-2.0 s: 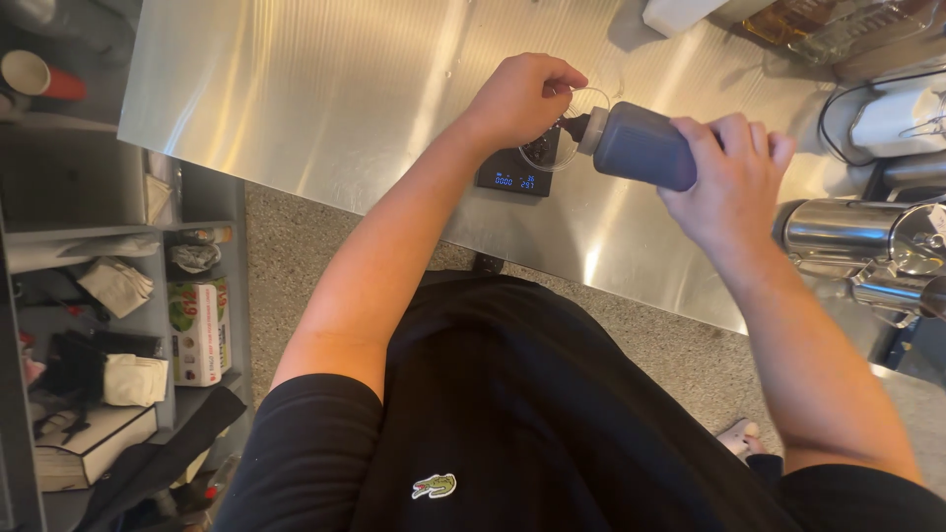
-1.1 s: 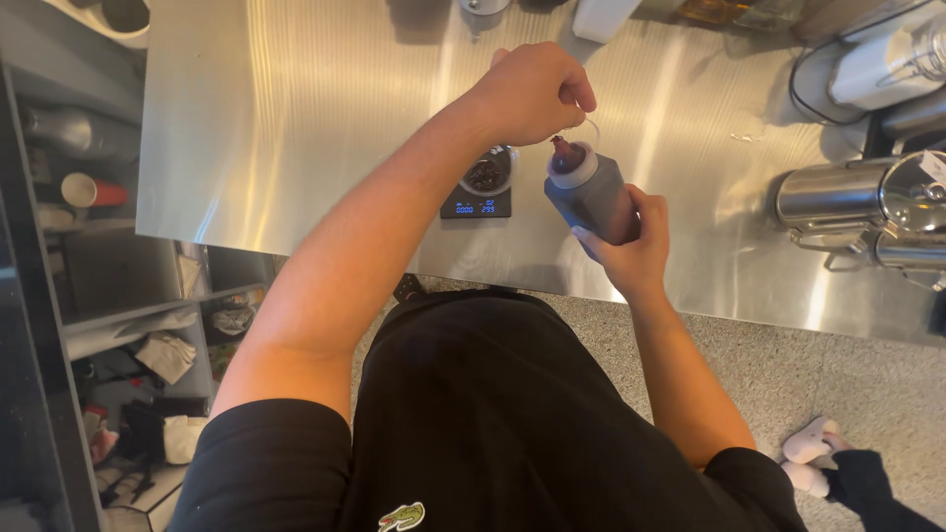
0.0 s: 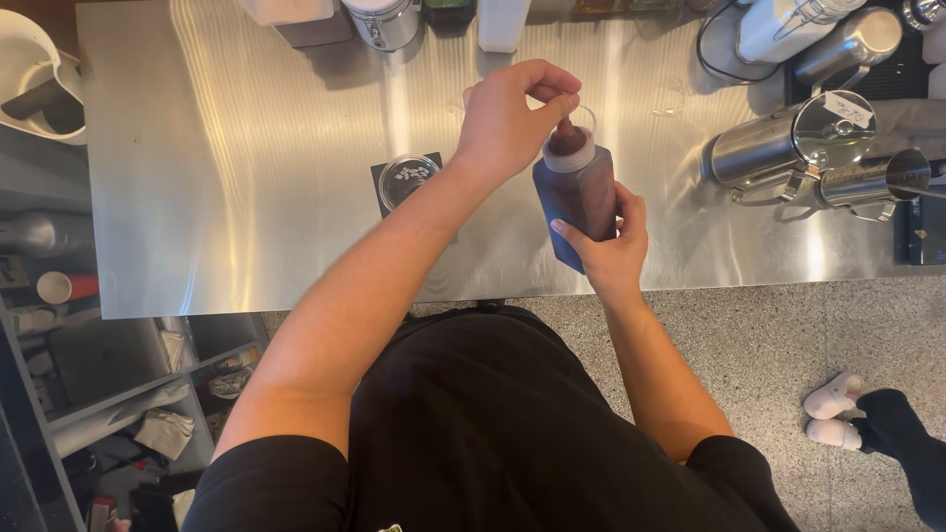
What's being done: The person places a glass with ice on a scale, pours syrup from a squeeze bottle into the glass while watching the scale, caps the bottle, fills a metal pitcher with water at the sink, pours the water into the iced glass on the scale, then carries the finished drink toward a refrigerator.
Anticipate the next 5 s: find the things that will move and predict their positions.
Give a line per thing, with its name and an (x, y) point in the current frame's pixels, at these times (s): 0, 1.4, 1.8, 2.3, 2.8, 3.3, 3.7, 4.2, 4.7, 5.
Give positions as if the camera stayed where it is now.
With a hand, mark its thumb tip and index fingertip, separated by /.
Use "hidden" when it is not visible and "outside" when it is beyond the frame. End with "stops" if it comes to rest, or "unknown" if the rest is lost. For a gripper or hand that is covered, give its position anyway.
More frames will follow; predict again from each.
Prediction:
squeeze bottle of dark syrup: (575, 195) (586, 231) (423, 296) outside outside outside outside outside outside outside
left hand: (571, 99)/(571, 92) (584, 300)/(554, 147) (466, 331)/(403, 247) outside/(193, 531) outside outside outside outside outside outside
right hand: (556, 226)/(605, 184) (606, 269)/(570, 203) (486, 273)/(484, 231) (249, 431)/(241, 414) outside outside outside outside outside outside

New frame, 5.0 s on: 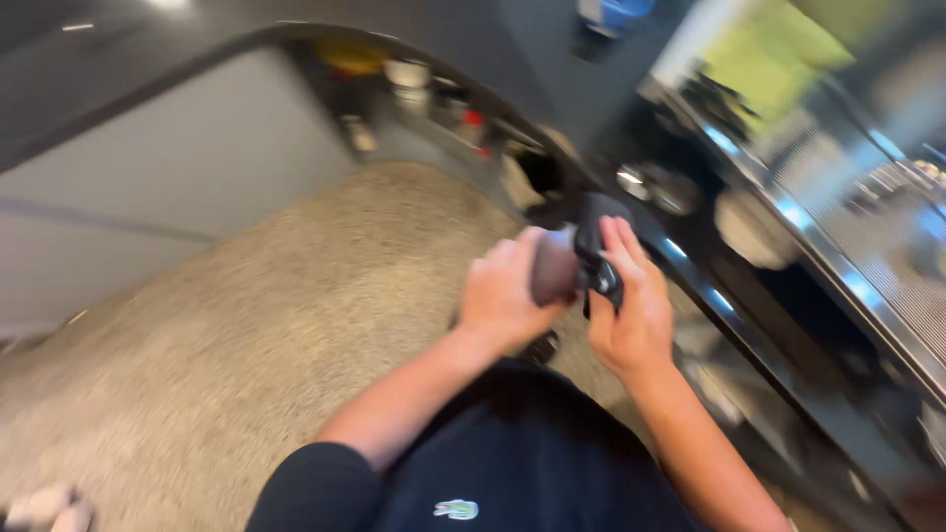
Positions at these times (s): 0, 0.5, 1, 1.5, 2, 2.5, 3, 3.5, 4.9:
squeeze bottle of dark syrup: (550, 267) (475, 256) (521, 282) (569, 267) (643, 295) (633, 242) (654, 294) outside outside
black cloth: (597, 251) (522, 233) (583, 195) (692, 268) (769, 252) (724, 238) (739, 245) stops
left hand: (569, 300)/(538, 231) (491, 287)/(441, 236) (529, 332)/(519, 261) (610, 311)/(567, 247) (677, 323)/(652, 260) (650, 271)/(647, 212) (649, 324)/(675, 275) outside outside
right hand: (597, 283)/(608, 254) (540, 233)/(545, 213) (610, 191)/(594, 188) (739, 251)/(729, 234) (776, 255)/(776, 245) (751, 253)/(752, 255) (705, 334)/(710, 331) outside outside

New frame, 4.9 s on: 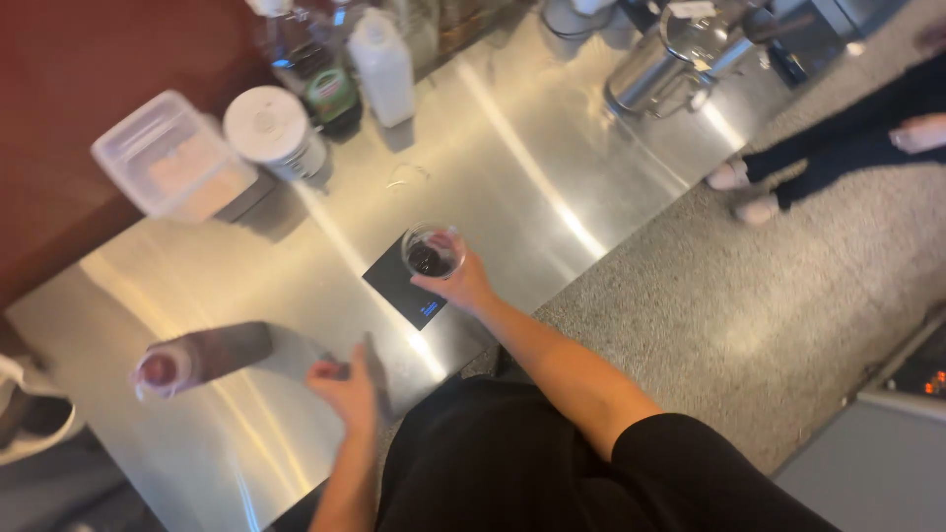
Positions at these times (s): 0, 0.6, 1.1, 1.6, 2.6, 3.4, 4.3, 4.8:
clear plastic cup: (432, 253) (826, 104) (822, 46) (824, 32) hidden hidden hidden hidden
left hand: (357, 347)/(328, 363) (397, 362)/(376, 367) unknown
right hand: (419, 279)/(442, 228) (786, 104)/(825, 106) (782, 69)/(833, 67) (617, 292)/(622, 287) (528, 286)/(511, 244) (457, 312)/(450, 296) outside/(524, 519) outside

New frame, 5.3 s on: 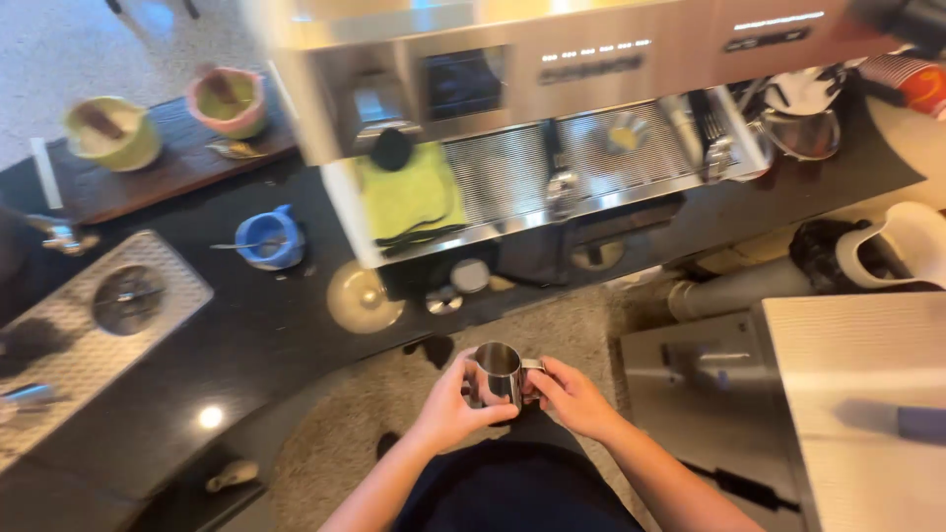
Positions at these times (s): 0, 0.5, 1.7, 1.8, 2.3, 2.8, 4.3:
small steel pitcher: (497, 375) (651, 290) (120, 301) (108, 292) (74, 285) (96, 291) (95, 287)
left hand: (508, 413)/(487, 355) (670, 318)/(624, 273) (72, 239)/(76, 243) (77, 229)/(85, 239) (93, 254)/(98, 263) (97, 252)/(105, 263) (98, 249)/(104, 258)
right hand: (533, 374)/(526, 381) (691, 299)/(682, 311) (151, 274)/(160, 299) (142, 269)/(150, 292) (114, 260)/(115, 287) (135, 271)/(144, 295) (137, 275)/(141, 300)

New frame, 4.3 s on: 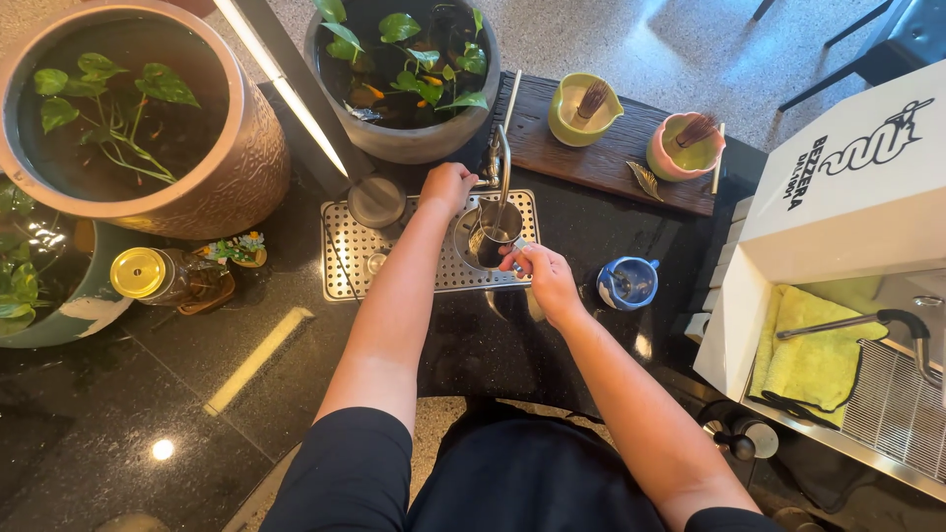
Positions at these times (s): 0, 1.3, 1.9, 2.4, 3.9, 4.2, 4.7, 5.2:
small steel pitcher: (495, 233) (491, 241) (501, 233) (501, 227) (503, 255) (542, 320) outside outside
left hand: (477, 178)/(471, 183) (479, 175)/(474, 179) (483, 173)/(475, 176) (485, 175)/(476, 178) (493, 173)/(484, 180) (486, 208)/(480, 174) (591, 439)/(594, 433) outside
right hand: (530, 249)/(516, 268) (526, 261)/(514, 280) (532, 251)/(522, 271) (533, 246)/(517, 258) (535, 277)/(520, 295) (575, 357)/(555, 364) outside outside

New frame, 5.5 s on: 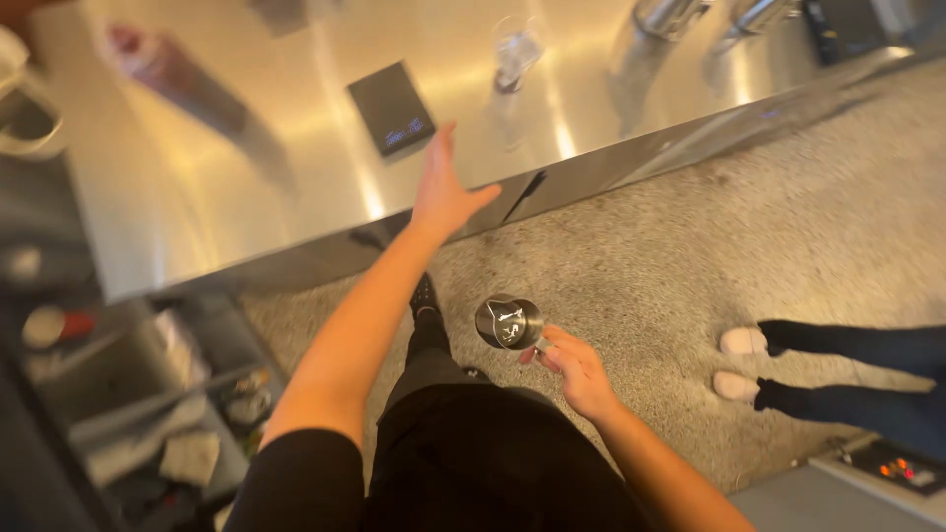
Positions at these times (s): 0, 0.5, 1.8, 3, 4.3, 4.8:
clear plastic cup: (514, 55) (521, 55) (379, 67) stops
small steel pitcher: (507, 322) (520, 219) (525, 132) (468, 67) (434, 50) (436, 48)
left hand: (497, 190)/(450, 122) (521, 88)/(524, 6) (454, 165)/(427, 123) (393, 175)/(386, 173) outside (360, 214)/(315, 197)
right hand: (551, 353)/(531, 363) (544, 253)/(521, 242) (563, 147)/(550, 165) (505, 72)/(494, 94) (458, 32)/(470, 52) (455, 28)/(464, 46)

